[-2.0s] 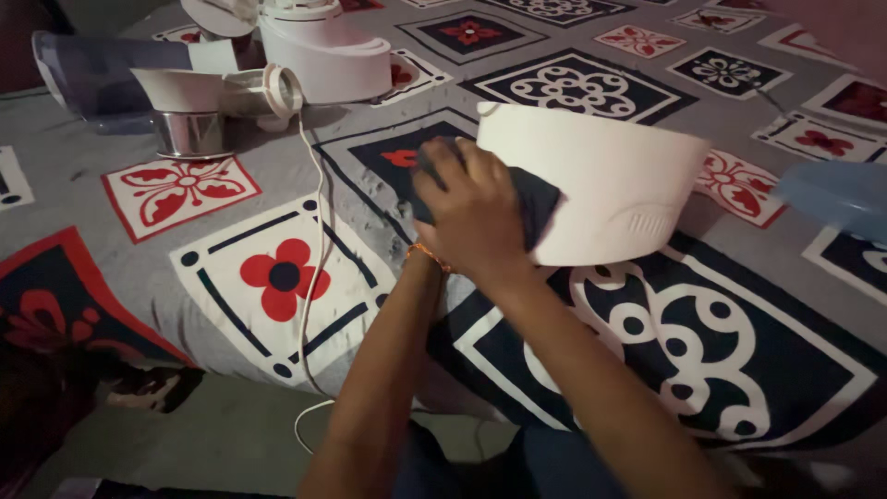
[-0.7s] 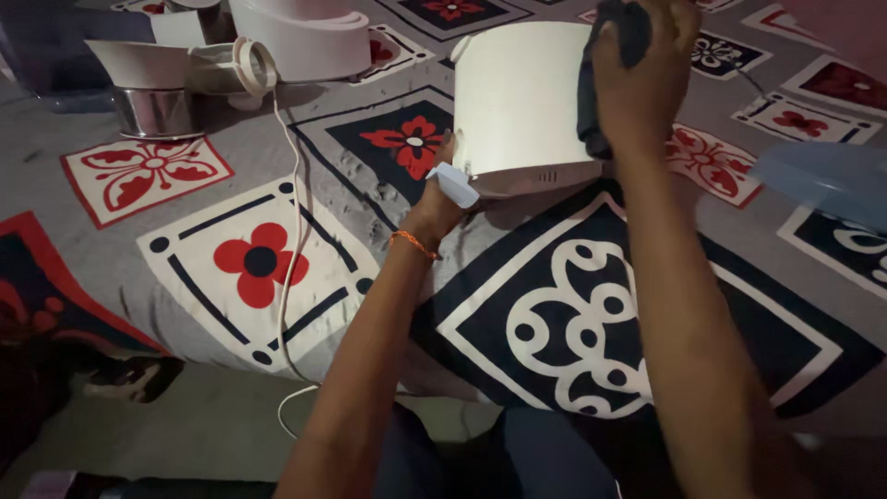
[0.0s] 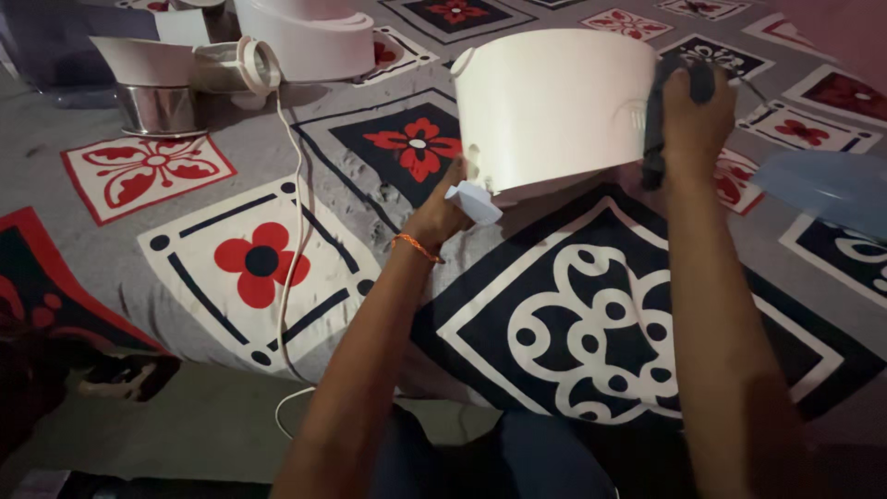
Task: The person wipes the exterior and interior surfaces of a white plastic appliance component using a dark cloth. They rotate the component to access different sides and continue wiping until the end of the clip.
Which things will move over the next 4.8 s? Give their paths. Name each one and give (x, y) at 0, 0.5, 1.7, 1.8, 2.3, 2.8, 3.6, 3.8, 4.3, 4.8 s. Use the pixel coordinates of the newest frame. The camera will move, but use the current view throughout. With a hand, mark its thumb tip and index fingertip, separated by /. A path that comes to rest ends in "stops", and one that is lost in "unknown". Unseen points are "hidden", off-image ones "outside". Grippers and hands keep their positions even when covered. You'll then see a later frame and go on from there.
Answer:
white plastic appliance housing: (557, 114) (546, 115) (550, 105) (561, 103) (535, 120) (545, 125) (534, 120) (548, 118) (560, 114) (552, 108)
dark cloth: (668, 104) (654, 105) (504, 132) (514, 121) (598, 65) (683, 105) (555, 61) (527, 89) (476, 140) (462, 170)
left hand: (457, 159)/(484, 174) (466, 162)/(474, 154) (463, 167)/(473, 148) (467, 168)/(478, 152) (451, 161)/(472, 153) (450, 161)/(475, 151) (454, 163)/(474, 153) (436, 153)/(479, 156) (442, 158)/(473, 151) (434, 157)/(469, 154)
right hand: (679, 74)/(702, 67) (658, 84)/(680, 57) (425, 150)/(413, 111) (440, 138)/(430, 88) (584, 32)/outside (673, 76)/(681, 84) (542, 64)/(547, 17) (485, 94)/(481, 49) (426, 161)/(413, 124) (444, 192)/(430, 169)

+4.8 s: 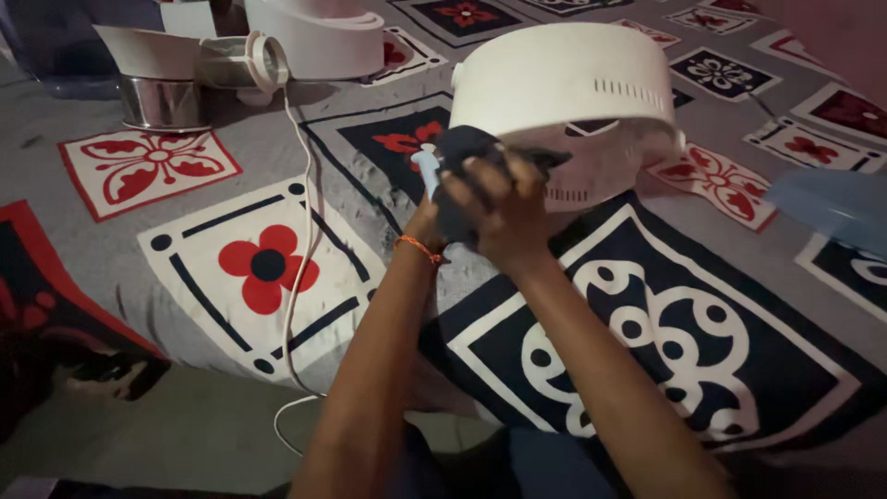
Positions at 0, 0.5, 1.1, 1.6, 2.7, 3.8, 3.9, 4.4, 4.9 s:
white plastic appliance housing: (563, 114) (532, 105) (558, 115) (583, 125) (572, 123) (584, 121) (580, 124) (547, 118) (552, 121)
dark cloth: (474, 173) (514, 180) (583, 177) (549, 187) (546, 196) (560, 197) (560, 196) (572, 193) (550, 197)
left hand: (442, 159)/(476, 157) (444, 145)/(483, 147) (422, 152)/(479, 150) (478, 179)/(497, 187) (437, 166)/(488, 165) (483, 182)/(493, 166) (488, 182)/(491, 167) (442, 149)/(454, 158) (454, 153)/(468, 151)
right hand: (454, 196)/(442, 172) (510, 192)/(516, 166) (570, 196)/(619, 158) (531, 194)/(558, 172) (540, 213)/(554, 185) (548, 199)/(577, 174) (549, 200)/(583, 168) (559, 201)/(607, 165) (537, 208)/(574, 175)

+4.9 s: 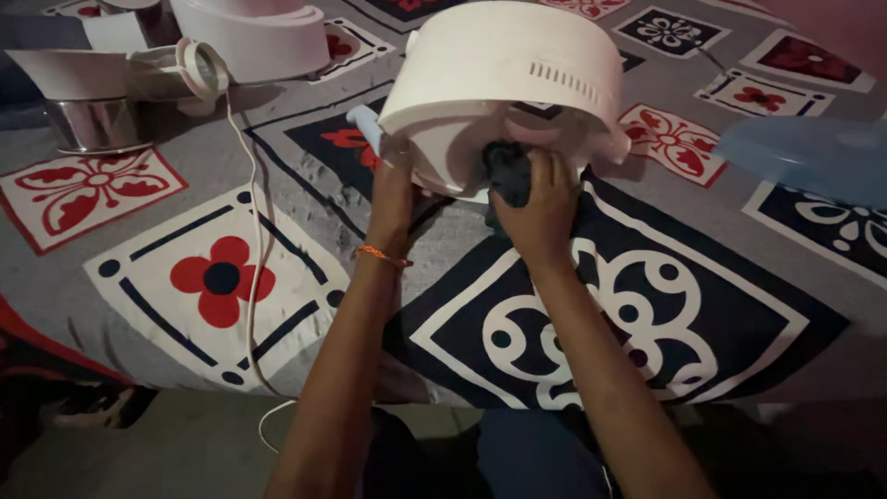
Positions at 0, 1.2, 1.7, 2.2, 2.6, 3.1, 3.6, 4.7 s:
white plastic appliance housing: (502, 100) (512, 97) (522, 103) (521, 106) (527, 104) (527, 106) (527, 113) (526, 104)
dark cloth: (507, 177) (565, 148) (492, 168) (497, 204) (575, 175) (495, 175) (511, 200) (491, 170)
left hand: (405, 143)/(422, 139) (401, 150)/(422, 162) (427, 154)/(420, 153) (409, 150)/(416, 147) (415, 153)/(422, 158) (419, 156)/(425, 154) (424, 150)/(358, 117) (417, 152)/(395, 153)
right hand: (496, 190)/(528, 153) (560, 169)/(607, 132) (491, 161)/(516, 130) (511, 227)/(515, 175) (583, 171)/(625, 147) (495, 185)/(497, 147) (479, 221)/(501, 198) (487, 192)/(497, 159)

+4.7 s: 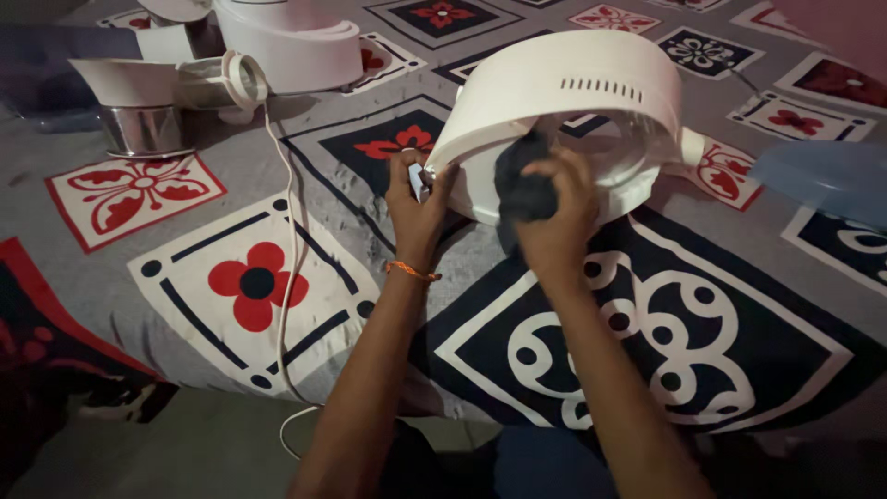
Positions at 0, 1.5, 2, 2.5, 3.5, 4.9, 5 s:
dark cloth: (524, 187) (566, 193) (534, 210) (533, 181) (526, 195) (539, 176) (539, 178)
right hand: (519, 209)/(531, 176) (554, 219)/(563, 190) (526, 233)/(540, 198) (508, 177)/(533, 158) (515, 204)/(536, 172) (537, 186)/(550, 160) (536, 184)/(552, 158)

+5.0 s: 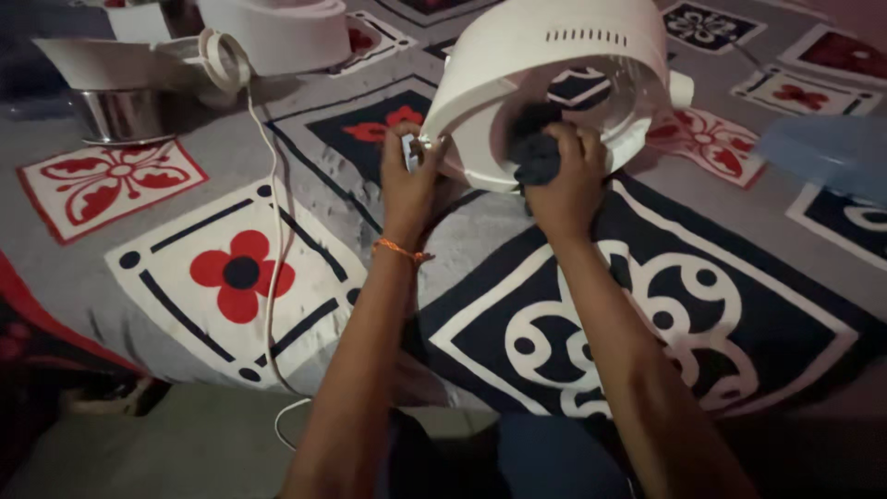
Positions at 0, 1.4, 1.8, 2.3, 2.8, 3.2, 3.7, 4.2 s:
right hand: (532, 159)/(547, 130) (529, 169)/(548, 133) (528, 179)/(545, 137) stops

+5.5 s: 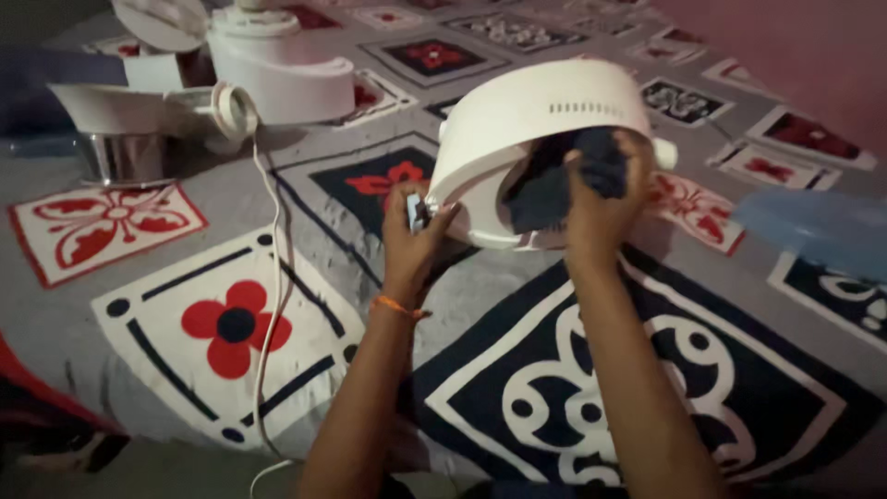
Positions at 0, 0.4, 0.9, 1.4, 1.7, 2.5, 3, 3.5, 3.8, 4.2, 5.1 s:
white plastic appliance housing: (542, 150) (547, 154) (547, 150) (553, 155) (560, 152) (551, 148) (566, 145) (541, 145) (522, 158) (526, 160) (536, 167)
dark cloth: (571, 175) (528, 206) (526, 220) (543, 230) (546, 230) (576, 189) (535, 201) (520, 221) (528, 224) (536, 217) (513, 246)
left hand: (455, 205)/(430, 199) (457, 204)/(429, 198) (454, 203)/(428, 197) (458, 204)/(432, 199) (459, 205)/(433, 197) (454, 202)/(431, 196) (460, 202)/(438, 194) (447, 199)/(424, 194) (437, 205)/(416, 198) (439, 207)/(416, 199) (445, 210)/(420, 202)
right hand: (571, 156)/(614, 138) (530, 213)/(544, 177) (527, 245)/(531, 206) (541, 249)/(546, 213) (544, 250)/(545, 215) (576, 200)/(599, 171) (528, 220)/(539, 183) (519, 236)/(525, 198) (527, 222)/(542, 189) (534, 223)/(551, 184) (508, 245)/(511, 214)

